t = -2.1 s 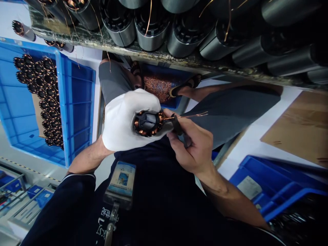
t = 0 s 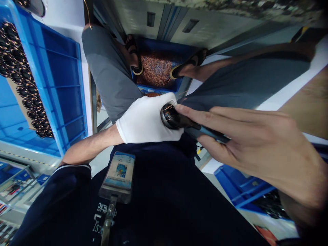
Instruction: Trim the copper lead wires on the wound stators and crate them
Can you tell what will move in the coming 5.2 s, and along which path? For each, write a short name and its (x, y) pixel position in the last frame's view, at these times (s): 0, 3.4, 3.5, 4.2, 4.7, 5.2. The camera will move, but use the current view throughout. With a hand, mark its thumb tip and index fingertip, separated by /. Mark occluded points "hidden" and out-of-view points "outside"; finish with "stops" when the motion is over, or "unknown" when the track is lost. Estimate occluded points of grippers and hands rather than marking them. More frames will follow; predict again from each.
wire cutters with teal handles: (200, 130) (164, 108) (159, 107) (175, 103) (156, 84) (199, 96)
copper-wound stator: hidden outside (82, 64) (127, 91) (142, 99) (159, 108)
right hand: (201, 130)/(180, 104) (155, 114)/(150, 111) (153, 116)/(144, 104) (165, 113)/(151, 89) (151, 89)/(144, 102) (154, 127)/(168, 98)

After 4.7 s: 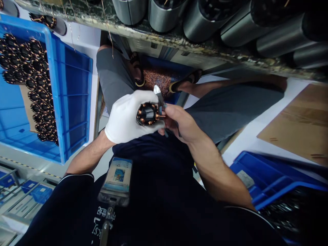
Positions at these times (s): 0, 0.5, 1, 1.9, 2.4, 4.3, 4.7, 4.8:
wire cutters with teal handles: (161, 103) (198, 117) (207, 147) (204, 141) (197, 126) (165, 126) (171, 126) (172, 121)
copper-wound stator: (149, 114) (164, 123) (171, 124) (178, 129) (173, 127) hidden hidden hidden
copper-wound stator: hidden hidden hidden hidden hidden outside hidden (130, 96)
left hand: (166, 121)/(159, 102) (166, 147)/(172, 131) (184, 145)/(179, 128) (177, 140)/(177, 130) (189, 130)/(182, 133) outside (141, 90)/(105, 40) (161, 111)/(140, 68)
right hand: (158, 107)/(149, 116) (159, 140)/(171, 115) (203, 144)/(182, 122) (198, 140)/(180, 117) (175, 140)/(176, 114) (161, 133)/(152, 121) (165, 131)/(156, 111) (165, 130)/(158, 103)

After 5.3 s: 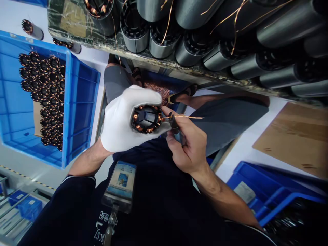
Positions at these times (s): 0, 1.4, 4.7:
wire cutters with teal handles: (176, 129) (191, 125) (159, 121)
copper-wound stator: (147, 118) (160, 131) (16, 74)
left hand: (167, 128)/(161, 100) (165, 154)/(169, 139) (36, 75)/(4, 53)
right hand: (168, 135)/(157, 116) (158, 148)/(163, 127) (154, 128)/(149, 121)

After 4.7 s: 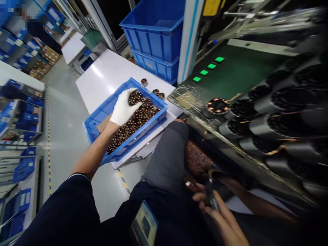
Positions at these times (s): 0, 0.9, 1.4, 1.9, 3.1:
wire cutters with teal handles: (212, 196) (252, 232) (255, 230) (238, 204) outside
copper-wound stator: (218, 108) (235, 188) (228, 197) (225, 209) (228, 215)
left hand: (141, 105)/(139, 91) (270, 217)/(246, 185) (254, 223)/(252, 199) (237, 232)/(247, 214) (236, 239)/(233, 218)
right hand: (204, 200)/(196, 186) (235, 230)/(238, 197) (236, 223)/(233, 199) (237, 210)/(213, 202) outside/(251, 225)

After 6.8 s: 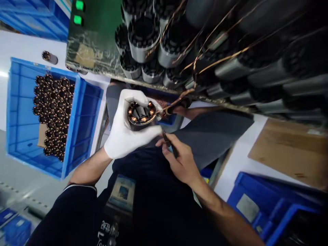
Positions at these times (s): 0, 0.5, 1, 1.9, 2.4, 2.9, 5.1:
wire cutters with teal handles: (170, 145) (169, 144) (164, 127) (183, 152) (182, 153) (182, 155) hidden
copper-wound stator: (141, 114) (144, 136) (141, 124) (156, 136) (158, 140) (165, 146) (37, 131)
left hand: (163, 134)/(147, 111) (161, 145)/(156, 129) (153, 127)/(147, 117) (166, 155)/(167, 140) (166, 151)/(160, 140) (167, 155)/(163, 145) (39, 122)/(33, 121)
right hand: (162, 147)/(156, 136) (162, 149)/(153, 136) (153, 129)/(149, 127) (180, 153)/(163, 132) (181, 155)/(164, 134) (179, 154)/(162, 134) unknown

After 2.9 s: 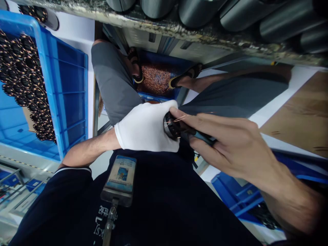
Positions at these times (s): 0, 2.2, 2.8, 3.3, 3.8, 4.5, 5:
wire cutters with teal handles: (197, 135) hidden (164, 129) (182, 122) (184, 121) (162, 97) (197, 107)
copper-wound stator: (173, 125) (20, 116) hidden hidden hidden hidden hidden
copper-wound stator: hidden hidden hidden hidden (144, 110) (145, 107) (163, 117)
left hand: (174, 135)/(169, 123) (17, 105)/(9, 105) unknown

